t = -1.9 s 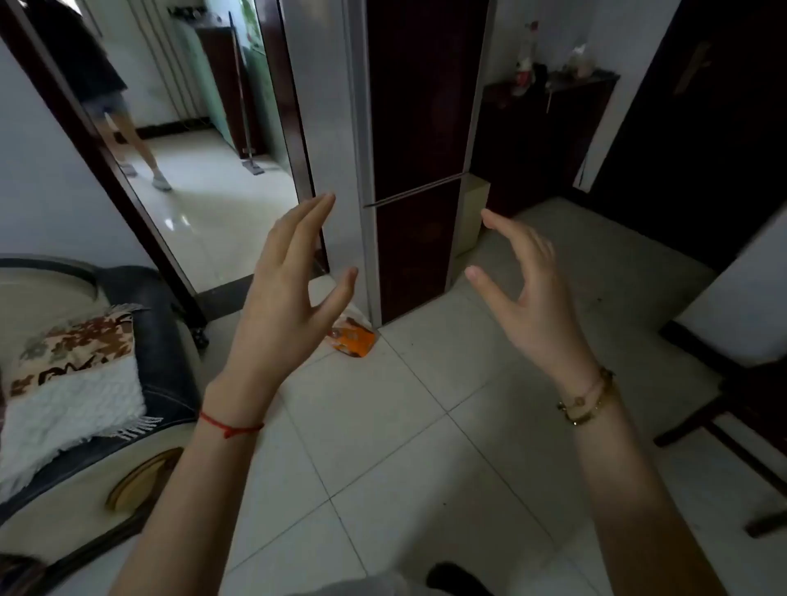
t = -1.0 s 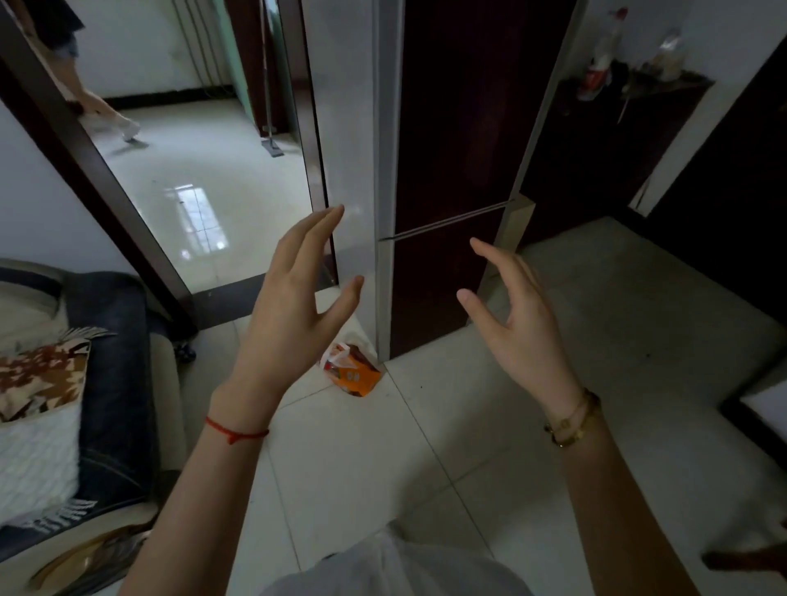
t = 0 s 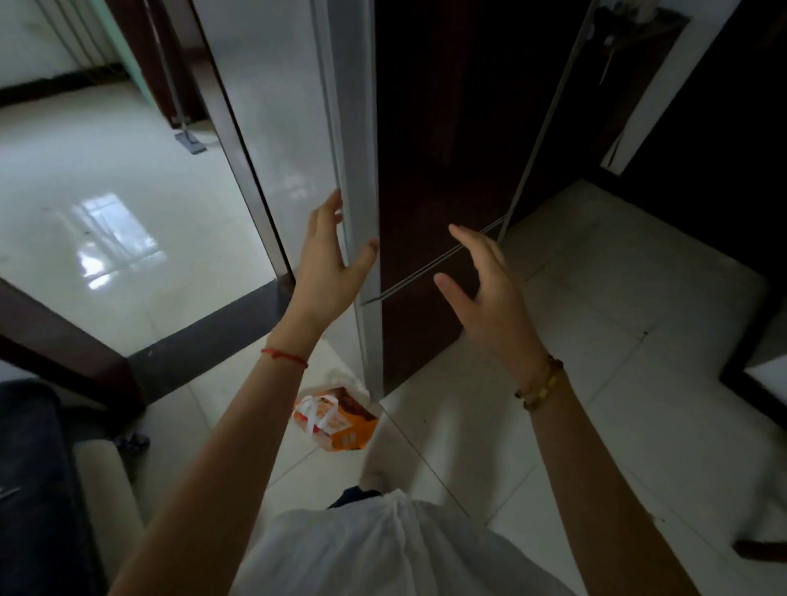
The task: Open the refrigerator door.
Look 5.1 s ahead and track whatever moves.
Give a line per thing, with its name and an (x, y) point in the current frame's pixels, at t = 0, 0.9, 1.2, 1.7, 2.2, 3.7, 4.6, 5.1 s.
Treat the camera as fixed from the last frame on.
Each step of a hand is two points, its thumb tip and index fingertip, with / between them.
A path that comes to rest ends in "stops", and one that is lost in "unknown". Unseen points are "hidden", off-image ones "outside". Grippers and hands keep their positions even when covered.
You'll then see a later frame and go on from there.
dark red upper refrigerator door: (461, 135) (447, 110) (459, 115) (565, 156) (662, 154) (696, 77) (668, 56) (651, 45)
left hand: (377, 239)/(339, 186) (356, 173)/(342, 151) (374, 186)/(373, 174) (477, 175)/(494, 163) (588, 181)/(619, 146) outside outside outside
right hand: (438, 270)/(453, 226) (381, 189)/(406, 152) (389, 176)/(418, 144) (538, 210)/(581, 182) (707, 234)/(775, 212) outside outside outside

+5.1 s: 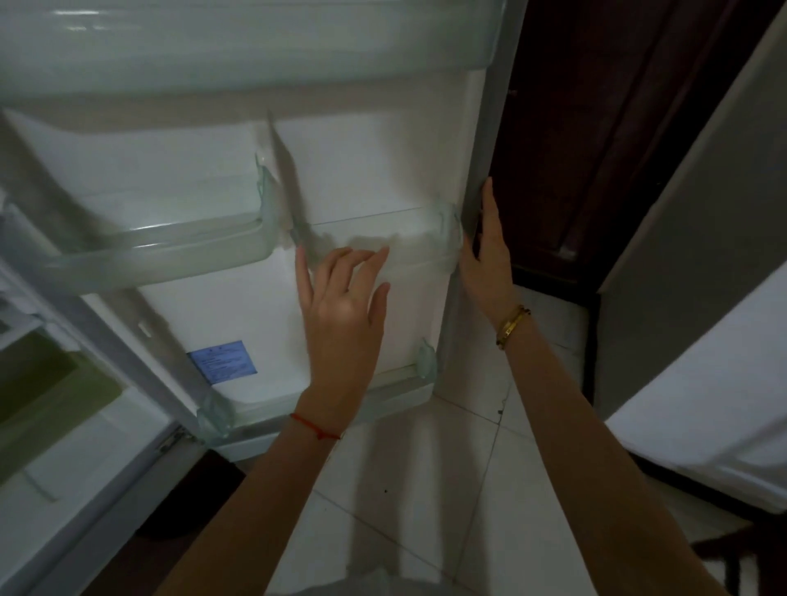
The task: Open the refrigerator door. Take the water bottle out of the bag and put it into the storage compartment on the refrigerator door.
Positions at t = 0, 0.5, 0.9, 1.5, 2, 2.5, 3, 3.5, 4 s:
dark red upper refrigerator door: (289, 209) (282, 200) (295, 219) (307, 361) stops
left hand: (379, 279)/(377, 251) (368, 262)/(364, 233) (371, 270)/(357, 236) (340, 488)/(298, 452) outside outside outside outside outside
right hand: (454, 225)/(490, 185) (454, 203)/(469, 169) (465, 229)/(476, 193) (416, 411)/(403, 381) outside/(270, 582) outside outside outside outside

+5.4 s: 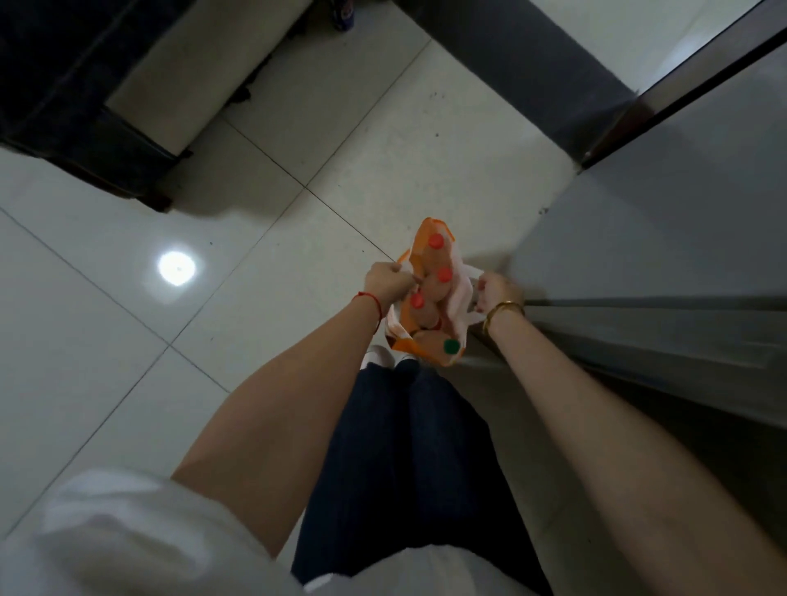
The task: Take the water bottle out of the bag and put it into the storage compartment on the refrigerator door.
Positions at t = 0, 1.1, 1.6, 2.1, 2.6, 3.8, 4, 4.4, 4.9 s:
orange bag with white handles: (430, 295) (433, 479) outside outside outside outside outside outside outside
red-capped water bottle with blue label: (432, 254) (432, 254) (432, 254) (432, 254) outside hidden hidden hidden hidden
right hand: (478, 285)/(479, 287) outside unknown

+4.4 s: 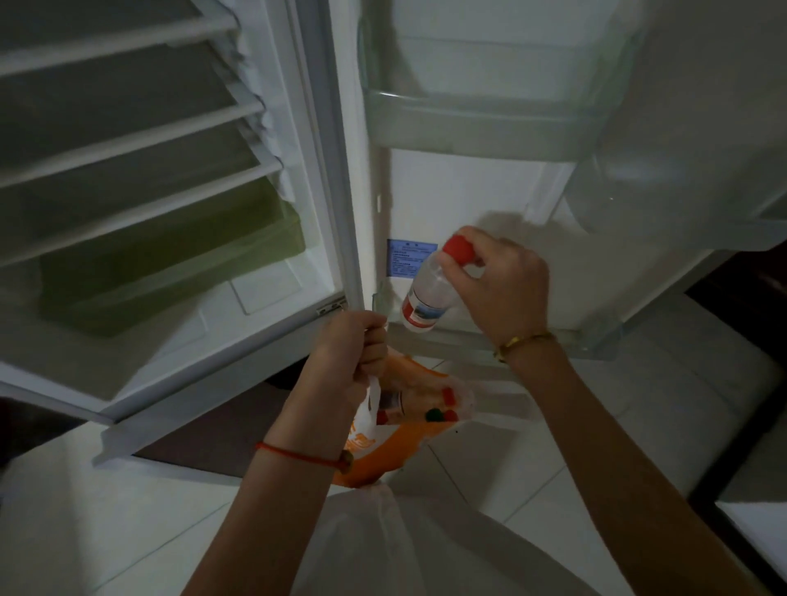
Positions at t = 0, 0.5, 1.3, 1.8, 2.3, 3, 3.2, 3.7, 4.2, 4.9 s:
orange bag with white handles: (396, 418) (404, 409) (414, 430) (413, 446) (428, 453) (417, 426) (422, 425) (429, 441) (421, 448) (435, 449)
red-capped water bottle with blue label: (433, 288) (405, 294) stops
green-capped water bottle: (413, 412) (413, 412) (423, 420) (433, 405) (492, 338) (445, 303) stops
red-capped water bottle with red and blue label: (422, 397) (422, 397) (422, 397) (422, 397) (422, 397) (422, 397) (422, 397) (440, 423) (444, 431) (532, 374)
left hand: (383, 324)/(363, 326) (384, 328)/(364, 330) (399, 340)/(386, 342) (397, 341)/(374, 344) (422, 351)/(407, 353) (401, 344)/(389, 346) (407, 343)/(392, 346) (423, 351)/(408, 353) (407, 354)/(395, 357) (429, 361)/(415, 366)
right hand: (442, 249)/(455, 245) (398, 251)/(416, 247) (427, 428)/(433, 402) (430, 407)/(436, 388) (499, 289)/(528, 297) (439, 273)/(457, 273) (437, 275)/(467, 264) (460, 430)/(459, 408) (439, 441)/(438, 422) (523, 335)/(545, 324)

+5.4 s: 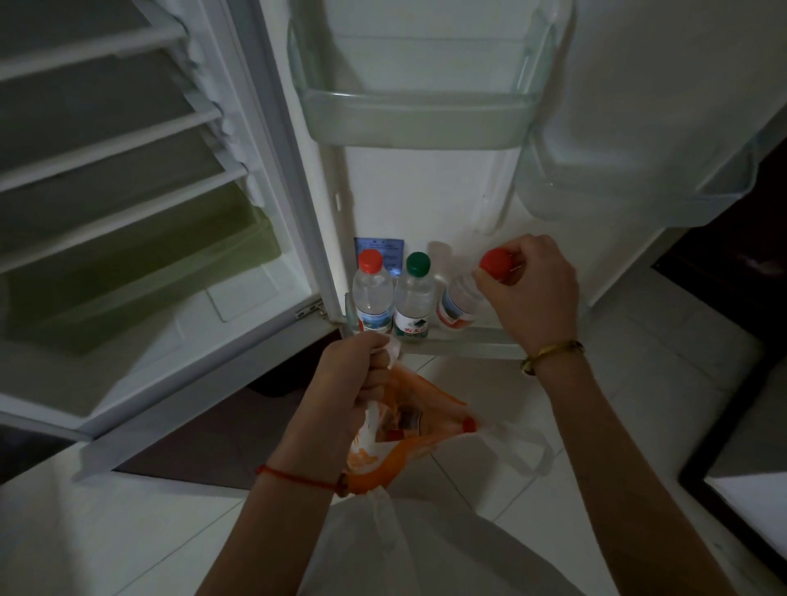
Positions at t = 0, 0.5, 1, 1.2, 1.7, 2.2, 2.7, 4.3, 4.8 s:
orange bag with white handles: (403, 426) (406, 412) (387, 419) (384, 424) (380, 434) (382, 427) (410, 418) (508, 459) (473, 470)
red-capped water bottle with red label: (427, 425) (427, 425) (427, 425) (420, 428) (408, 433) (411, 404) (506, 339) (501, 299) (501, 299)
left hand: (387, 342)/(372, 349) (392, 338)/(378, 342) (385, 334)/(366, 343) (386, 331)/(369, 339) (384, 333)/(364, 340) (370, 328)/(347, 336) (418, 321)/(397, 320) (466, 334)/(457, 348) (444, 324)/(425, 340)
right hand: (480, 268)/(499, 258) (457, 274)/(467, 257) (450, 407)/(461, 418) unknown

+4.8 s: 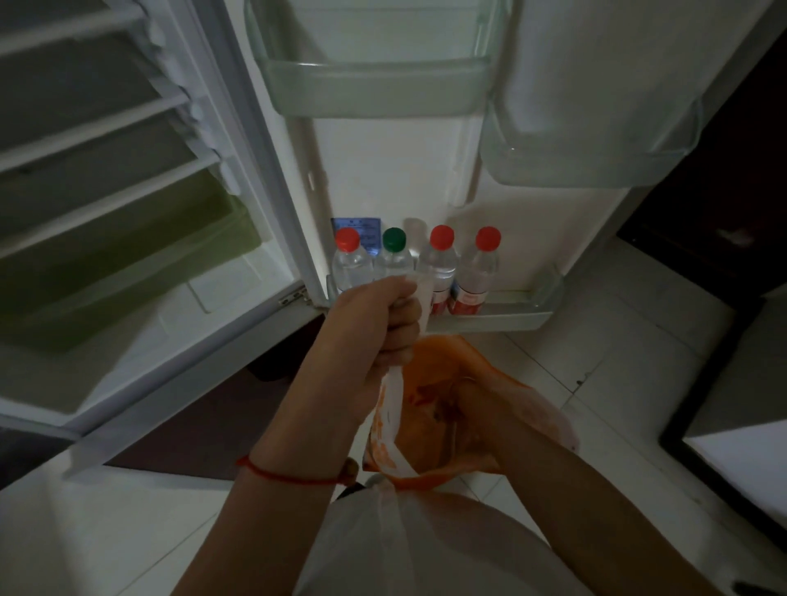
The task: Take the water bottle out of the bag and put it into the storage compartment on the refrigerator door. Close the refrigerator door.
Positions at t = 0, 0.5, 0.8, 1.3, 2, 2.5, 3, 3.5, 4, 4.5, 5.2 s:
dark red upper refrigerator door: (461, 160) (461, 160) (461, 160) (461, 160) (461, 160) (461, 160) (461, 160) (461, 160) (461, 160) (461, 160) (460, 39)
orange bag with white handles: (443, 412) (421, 405) (442, 411) (547, 391) (529, 375) (390, 445) (279, 501) (354, 485) (354, 485) (354, 485) hidden
white-capped water bottle: (437, 412) (440, 375) (486, 341) (564, 255) (531, 270) stops
left hand: (415, 286)/(395, 299) (419, 316)/(422, 315) (428, 324)/(424, 327) (444, 307)/(445, 311) (417, 341)/(424, 345) (321, 415)/(328, 415) (243, 481)/(247, 493) (258, 398)/(272, 391) (357, 276)/(362, 264) (519, 179)/(530, 156) (676, 109)/(693, 80)
right hand: (445, 396)/(428, 392) (431, 361)/(447, 348) (463, 346)/(501, 335) (539, 259)/(584, 241) (509, 271)/(553, 243) (481, 304)/(493, 297) (402, 332)/(407, 322) (439, 319)/(445, 319) (518, 265)/(524, 259) (680, 185)/(684, 171) outside

